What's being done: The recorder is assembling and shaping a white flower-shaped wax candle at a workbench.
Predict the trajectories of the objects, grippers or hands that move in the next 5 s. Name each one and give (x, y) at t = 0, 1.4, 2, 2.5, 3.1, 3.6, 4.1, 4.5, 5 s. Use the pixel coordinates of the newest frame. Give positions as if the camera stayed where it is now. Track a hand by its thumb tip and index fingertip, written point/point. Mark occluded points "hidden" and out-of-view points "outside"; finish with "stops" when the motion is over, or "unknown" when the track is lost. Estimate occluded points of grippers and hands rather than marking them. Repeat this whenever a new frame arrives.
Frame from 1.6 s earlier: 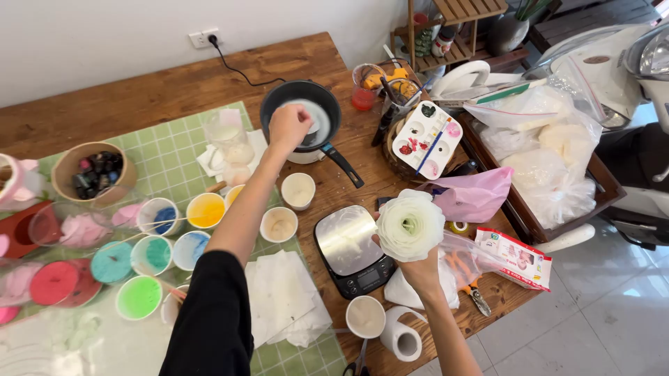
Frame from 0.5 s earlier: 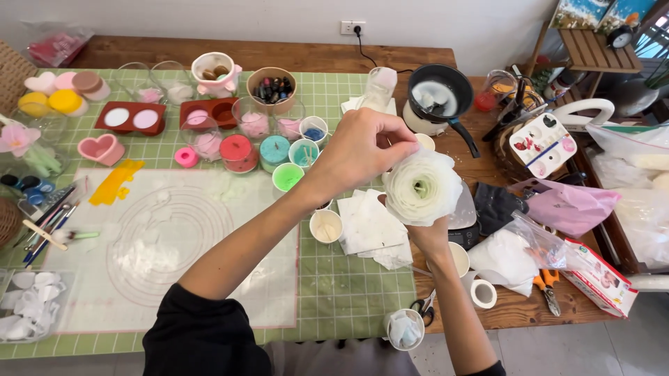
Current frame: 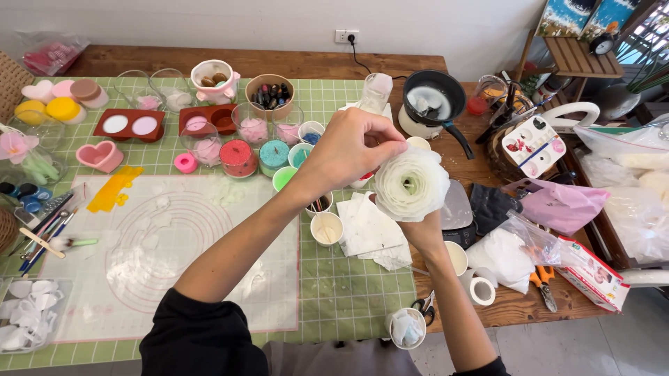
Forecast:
left hand: (401, 148)/(402, 146) (393, 148)/(394, 148) (395, 148)/(395, 149) (391, 150)/(391, 149) stops
right hand: (373, 201)/(390, 169) (371, 204)/(383, 171) (374, 203)/(384, 173) (372, 203)/(379, 175) (370, 202)/(380, 175) (370, 205)/(377, 179) (370, 203)/(380, 175) (372, 205)/(379, 178) (372, 200)/(383, 172)

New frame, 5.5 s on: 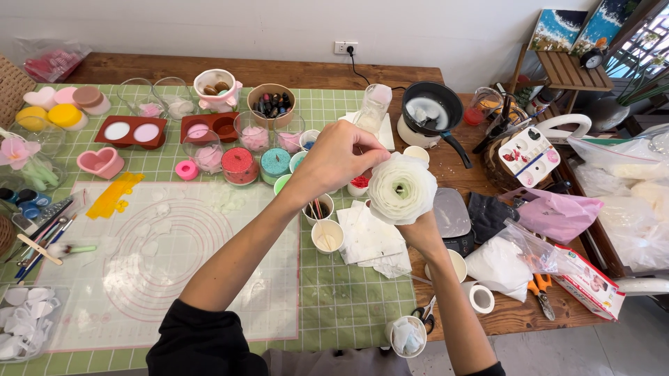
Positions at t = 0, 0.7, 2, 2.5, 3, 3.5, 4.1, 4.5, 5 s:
white wax flower candle: (401, 189) (396, 176) (427, 188) (499, 195) (518, 203) (521, 192) (508, 188) (472, 189) (442, 195)
thin white wax petal: (160, 226) hidden (238, 162) (446, 86) hidden hidden (498, 76) (518, 117) (485, 154)
left hand: (384, 157)/(385, 156) (160, 178)/(164, 182) (234, 171)/(228, 165) (425, 98)/(425, 97) (409, 122)/(411, 121) (414, 120)/(414, 116) (458, 97)/(456, 99) (474, 138)/(468, 140) (445, 158)/(445, 158)
right hand: (373, 207)/(380, 181) (370, 198)/(375, 175) (400, 204)/(407, 184) (471, 202)/(481, 187) (495, 205)/(504, 187) (495, 204)/(503, 185) (485, 199)/(502, 174) (445, 196)/(463, 172) (414, 210)/(434, 185)

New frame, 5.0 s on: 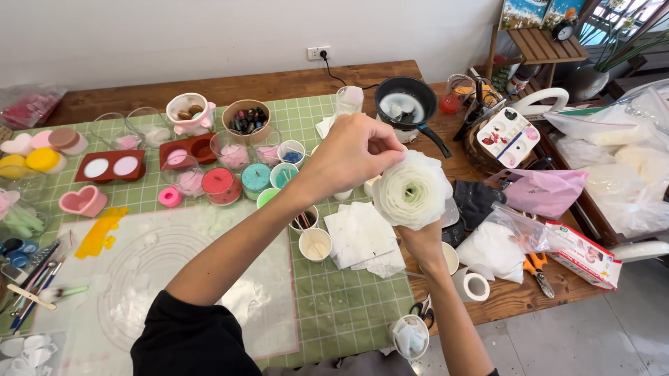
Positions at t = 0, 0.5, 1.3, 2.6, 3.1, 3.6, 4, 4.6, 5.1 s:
white wax flower candle: (411, 190) (402, 193) (400, 191) (396, 189) (390, 191) (390, 192) stops
thin white wax petal: (407, 157) (398, 159) (394, 158) (386, 157) (382, 163) (383, 162) (383, 164) stops
left hand: (399, 156)/(401, 155) (389, 160)/(389, 159) (384, 161)/(385, 162) (377, 160)/(378, 161) (373, 162)/(374, 161) (378, 154)/(378, 159) (378, 158)/(378, 162) stops
right hand: (385, 208)/(402, 181) (378, 210)/(394, 183) (378, 210)/(390, 184) (373, 208)/(382, 183) (368, 207)/(373, 182) (375, 207)/(380, 183) (376, 207)/(380, 184) (376, 207)/(381, 185) (379, 209)/(384, 188)

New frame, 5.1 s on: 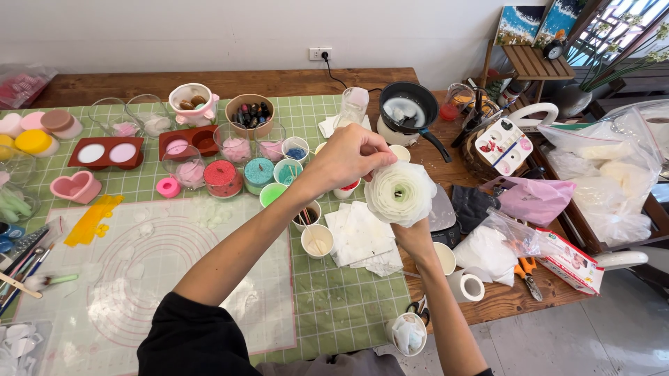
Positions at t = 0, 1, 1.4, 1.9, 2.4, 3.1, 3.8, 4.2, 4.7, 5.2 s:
white wax flower candle: (399, 193) (400, 194) (400, 195) (405, 185) (401, 190) (406, 182) (321, 192) (338, 193) (371, 189) (423, 181)
thin white wax petal: (135, 272) (135, 272) (135, 272) (135, 272) (135, 272) hidden hidden hidden (154, 260) (367, 102)
left hand: (394, 158)/(391, 163) (393, 158)/(390, 163) (394, 158)/(391, 162) (391, 147)/(391, 152) (389, 156)/(390, 159) (363, 188)/(364, 173) (132, 268)/(130, 265) (144, 263)/(142, 258) (153, 253)/(151, 252) (362, 113)/(361, 113)
right hand: (384, 206)/(391, 186) (385, 208)/(390, 189) (385, 208)/(389, 190) (387, 200)/(392, 183) (385, 204)/(392, 187) (381, 191)/(391, 175) (306, 214)/(303, 189) (320, 213)/(319, 190) (357, 205)/(364, 183) (407, 187)/(421, 166)

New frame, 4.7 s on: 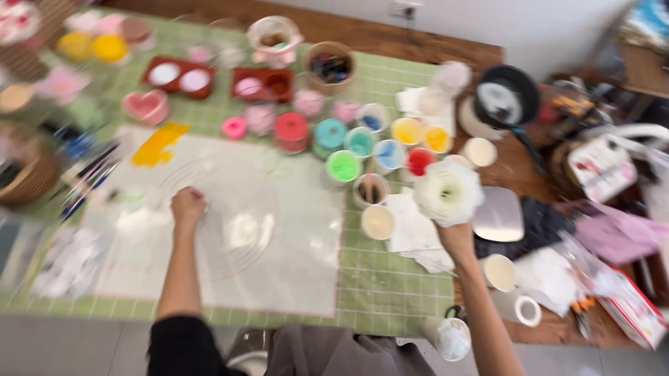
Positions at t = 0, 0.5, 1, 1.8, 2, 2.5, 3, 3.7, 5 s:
white wax flower candle: (448, 193) (511, 199) (557, 218) (552, 212) (554, 207) (551, 204) (523, 201) (508, 202) (491, 197)
thin white wax petal: (203, 204) (488, 101) (505, 99) (523, 96) (572, 92) outside outside outside (614, 202)
left hand: (202, 197)/(201, 195) (455, 105)/(453, 105) (478, 107)/(480, 108) (480, 106)/(482, 108) (512, 105)/(508, 102) (567, 154)/(561, 153) (548, 169)/(543, 167) (528, 170)/(521, 170) (504, 166)/(499, 167)
right hand: (427, 206)/(441, 185) (489, 201)/(513, 183) (538, 222)/(554, 207) (533, 216)/(547, 202) (533, 212)/(549, 196) (525, 203)/(545, 185) (490, 205)/(511, 190) (478, 206)/(503, 183) (464, 205)/(480, 186)

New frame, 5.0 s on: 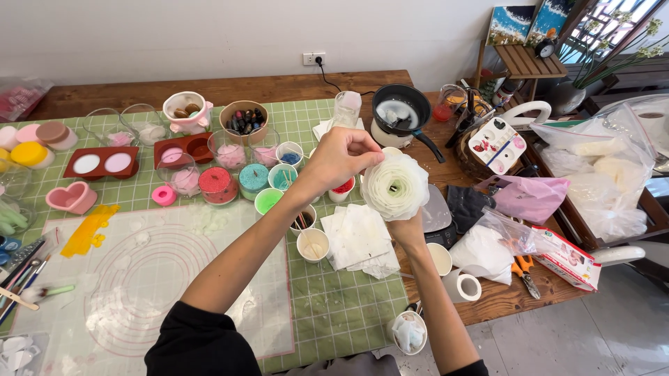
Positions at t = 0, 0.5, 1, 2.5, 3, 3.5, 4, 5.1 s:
white wax flower candle: (395, 187) (395, 187) (395, 187) (392, 194) (399, 191) (408, 189) (400, 189) (376, 182)
left hand: (381, 156)/(379, 158) (384, 156)/(379, 159) (383, 156)/(378, 159) (382, 162)/(380, 160) (382, 151)/(382, 153) (382, 171)/(387, 164) (369, 164)/(380, 161) (354, 186)/(355, 159)
right hand: (376, 200)/(384, 180) (376, 199)/(383, 180) (376, 199)/(384, 179) (376, 206)/(382, 188) (380, 203)/(388, 184) (378, 199)/(388, 182) (378, 201)/(394, 178) (362, 201)/(372, 173)

